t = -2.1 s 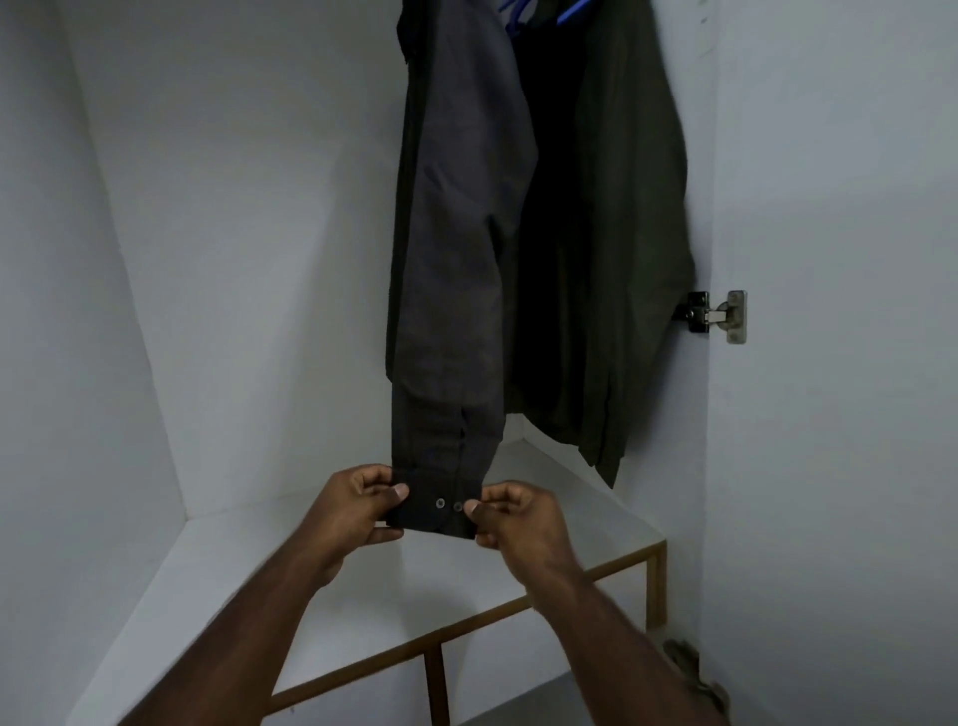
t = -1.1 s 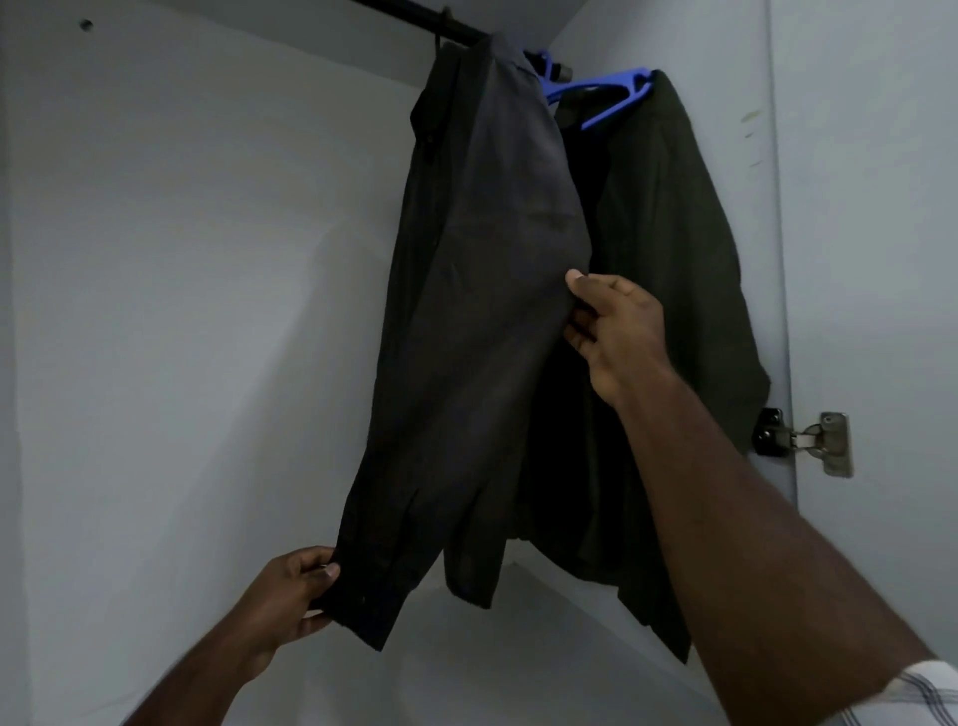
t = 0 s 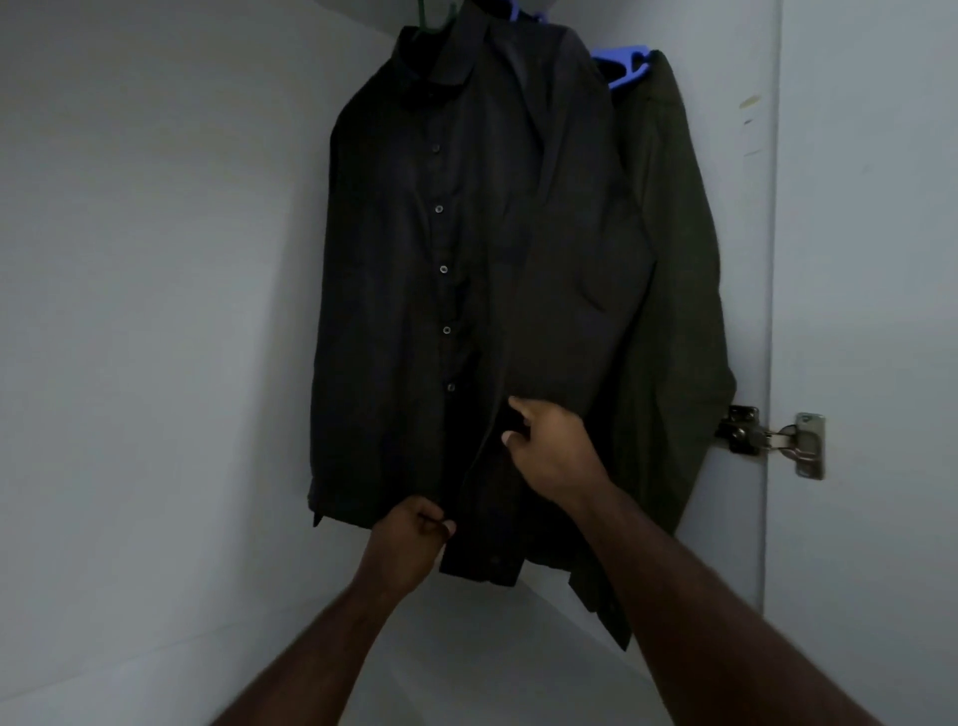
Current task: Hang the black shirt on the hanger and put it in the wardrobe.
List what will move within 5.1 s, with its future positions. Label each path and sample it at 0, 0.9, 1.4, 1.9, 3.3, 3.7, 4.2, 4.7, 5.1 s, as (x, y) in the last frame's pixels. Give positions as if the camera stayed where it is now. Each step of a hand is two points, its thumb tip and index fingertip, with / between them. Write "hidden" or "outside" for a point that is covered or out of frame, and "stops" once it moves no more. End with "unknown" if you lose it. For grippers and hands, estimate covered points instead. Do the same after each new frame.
black button-up shirt: (457, 299) (460, 296) (457, 293) (458, 291) (435, 291) (444, 296) (448, 295) (464, 294) (432, 281)
left hand: (452, 525)/(442, 525) (287, 475)/(293, 463) (321, 497)/(327, 479) (329, 474)/(343, 489) (161, 547)/(157, 518) (205, 569)/(235, 517) (284, 260)/(284, 270) (291, 231)/(287, 239) (231, 114)/(239, 127)
right hand: (507, 434)/(512, 398) (369, 408)/(370, 388) (346, 365)/(342, 350) (349, 364)/(346, 349) (268, 369)/(271, 373) (255, 421)/(254, 430) (294, 416)/(296, 425) (324, 423)/(324, 429) (311, 382)/(313, 390)

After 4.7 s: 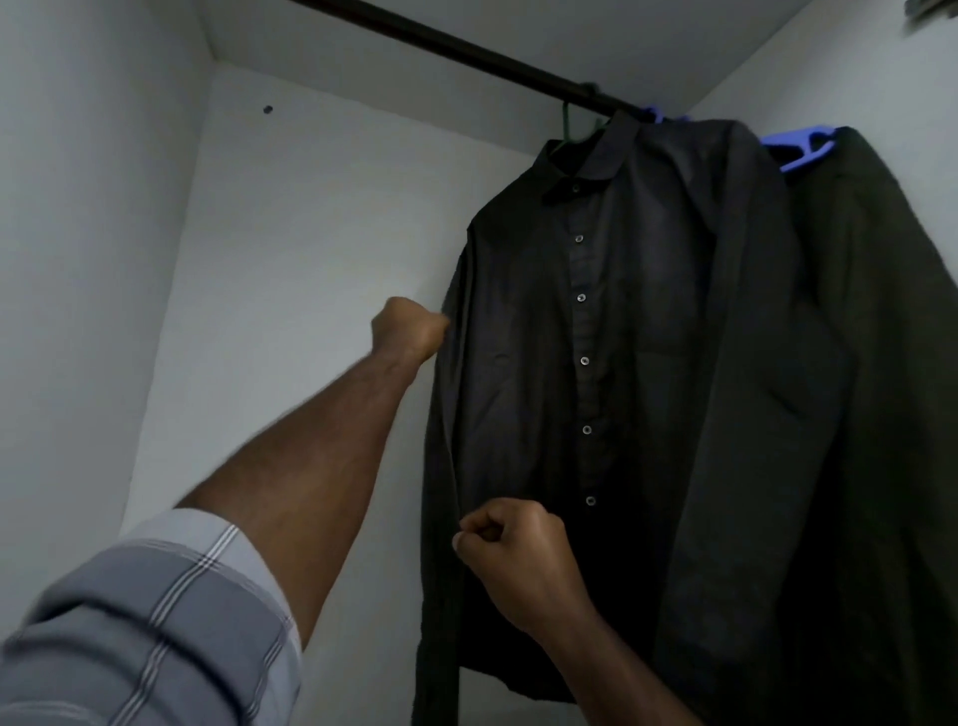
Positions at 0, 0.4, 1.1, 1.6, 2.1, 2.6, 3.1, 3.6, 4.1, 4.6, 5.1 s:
black button-up shirt: (614, 397) (582, 384) (621, 397) (620, 394) (620, 395) (614, 402) (613, 396) (599, 396) (590, 403) (592, 415) (592, 415)
left hand: (439, 330)/(434, 336) (405, 233)/(409, 243) (492, 418)/(503, 412) (538, 513)/(554, 490) (543, 530)/(549, 513) (529, 566)/(547, 530) (532, 562)/(534, 529) (531, 575)/(532, 541) (574, 629)/(566, 572) outside/(739, 637) unknown
right hand: (459, 534)/(458, 541) (449, 486)/(450, 496) (562, 556)/(565, 546) (545, 569)/(536, 543) (535, 583)/(526, 541) (687, 584)/(673, 555) (607, 608)/(614, 550) (618, 616)/(627, 561) (636, 682)/(636, 607) outside/(837, 663) unknown

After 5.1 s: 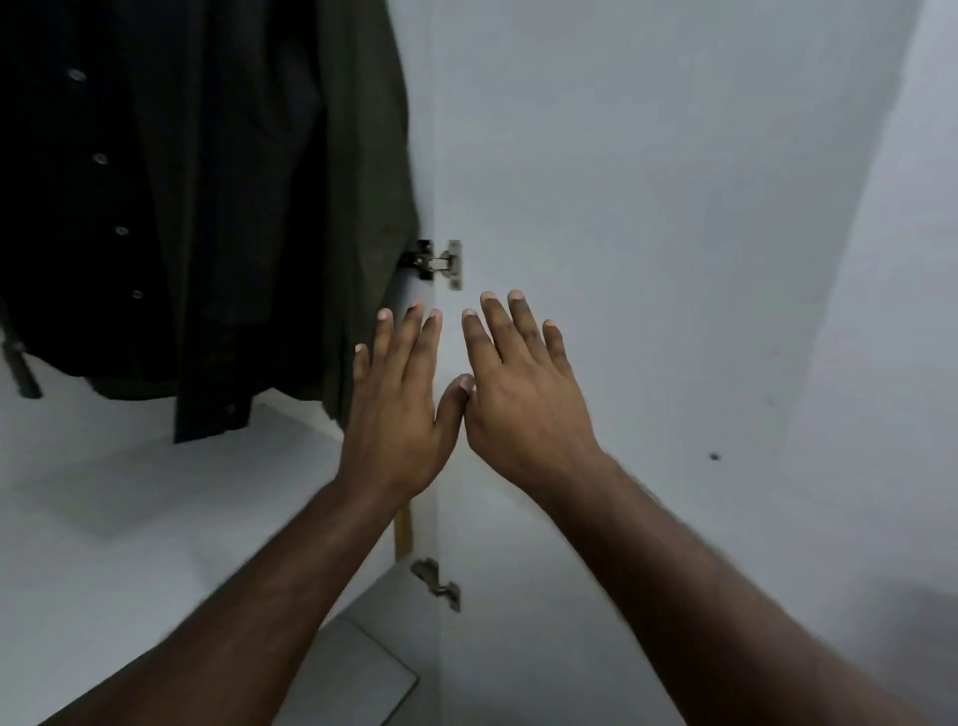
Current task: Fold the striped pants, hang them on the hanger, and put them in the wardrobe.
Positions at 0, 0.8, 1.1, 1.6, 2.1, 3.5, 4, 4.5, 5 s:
left hand: (464, 374)/(431, 312) outside unknown
right hand: (472, 377)/(475, 310) outside unknown

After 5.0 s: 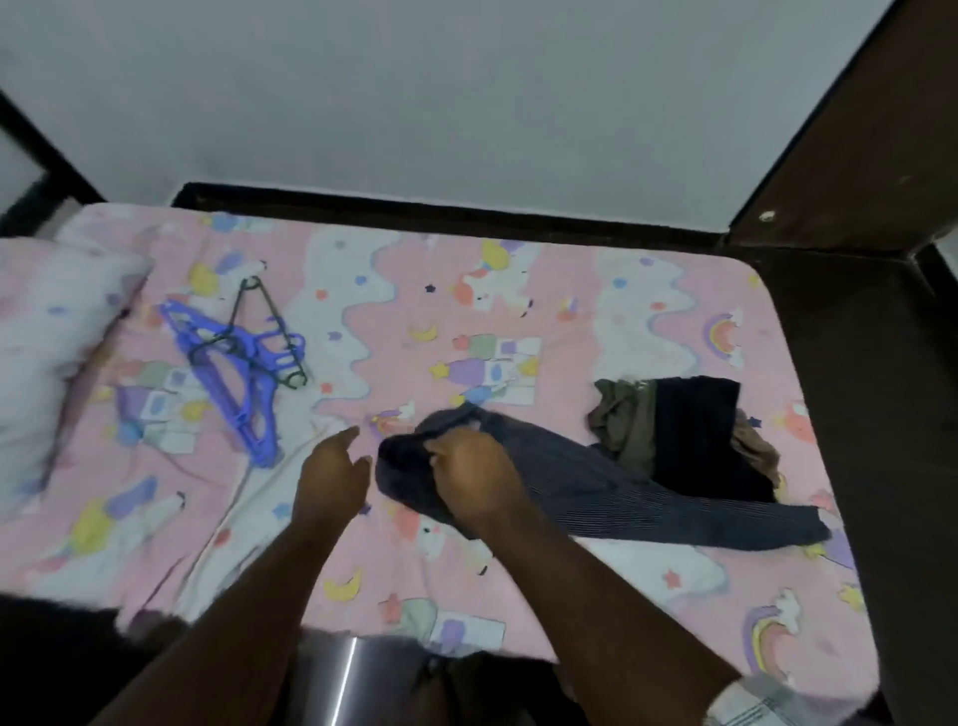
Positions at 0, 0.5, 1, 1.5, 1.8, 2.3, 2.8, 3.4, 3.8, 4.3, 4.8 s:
navy striped pants: (561, 482) (496, 488) (472, 497) (466, 460) (433, 389) (341, 310) (340, 315) (127, 124) (174, 172) (235, 202) (231, 216)
left hand: (363, 462)/(351, 433) (388, 497)/(392, 499) (388, 507)/(381, 508) (355, 427)/(346, 414) (319, 384)/(318, 367) (231, 295)/(221, 260) (136, 133)/(126, 109) outside outside outside outside
right hand: (445, 458)/(436, 465) (479, 435)/(473, 440) (434, 440)/(434, 433) (396, 349)/(383, 346) (344, 258)/(330, 251) outside (448, 45)/(452, 6) unknown

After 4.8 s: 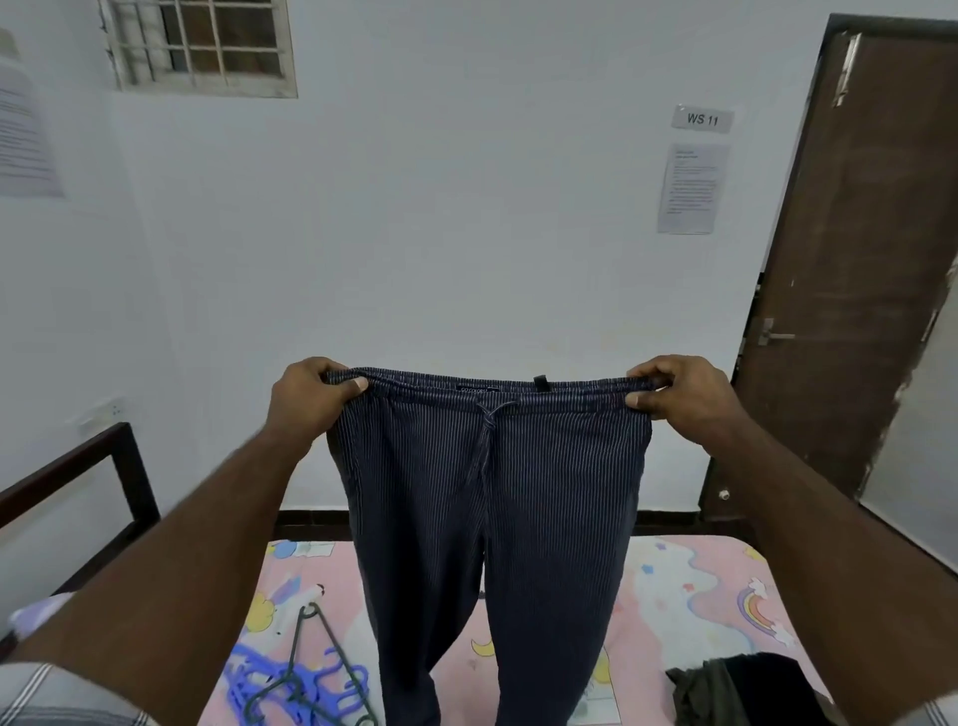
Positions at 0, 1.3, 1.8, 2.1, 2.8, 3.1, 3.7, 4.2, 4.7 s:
navy striped pants: (491, 554) (485, 484) (476, 516) (470, 528) (467, 550) (462, 548) (464, 549) (463, 552) (509, 517)
left hand: (366, 378)/(354, 382) (320, 249)/(306, 246) (358, 357)/(346, 360) (386, 365)/(376, 365) (471, 372)/(470, 366) (445, 364)/(449, 350) (433, 358)/(441, 344) (428, 360)/(435, 347) (399, 311)/(404, 299)
right hand: (626, 401)/(630, 382) (642, 243)/(654, 226) (591, 361)/(595, 344) (544, 376)/(552, 362) (475, 378)/(466, 366) (540, 377)/(542, 356) (501, 449)/(511, 415) (495, 455)/(521, 403) (528, 311)/(535, 275)

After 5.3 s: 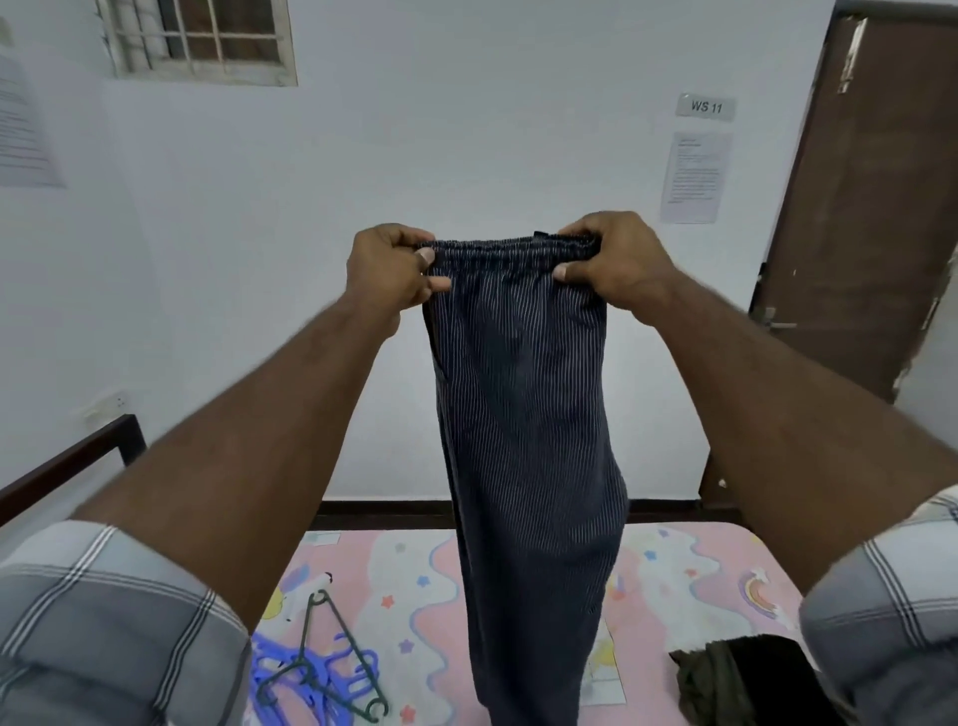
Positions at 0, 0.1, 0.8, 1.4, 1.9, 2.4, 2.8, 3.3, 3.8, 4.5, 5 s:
navy striped pants: (531, 494) (528, 485) (503, 618) (509, 603) (514, 393) (511, 525) outside outside outside (501, 708) (499, 698)
left hand: (421, 257)/(429, 246) (421, 248)/(429, 239) (419, 442)/(427, 433) (449, 475)/(453, 469) (456, 281)/(457, 270) (438, 485)/(440, 471) outside outside outside (459, 624)/(459, 621) (465, 588)/(464, 599)
right hand: (555, 269)/(560, 238) (559, 247)/(565, 218) (537, 465)/(537, 444) (530, 481)/(531, 467) (545, 286)/(543, 273) (556, 506)/(555, 487) outside outside outside (531, 636)/(533, 623) (515, 591)/(518, 588)

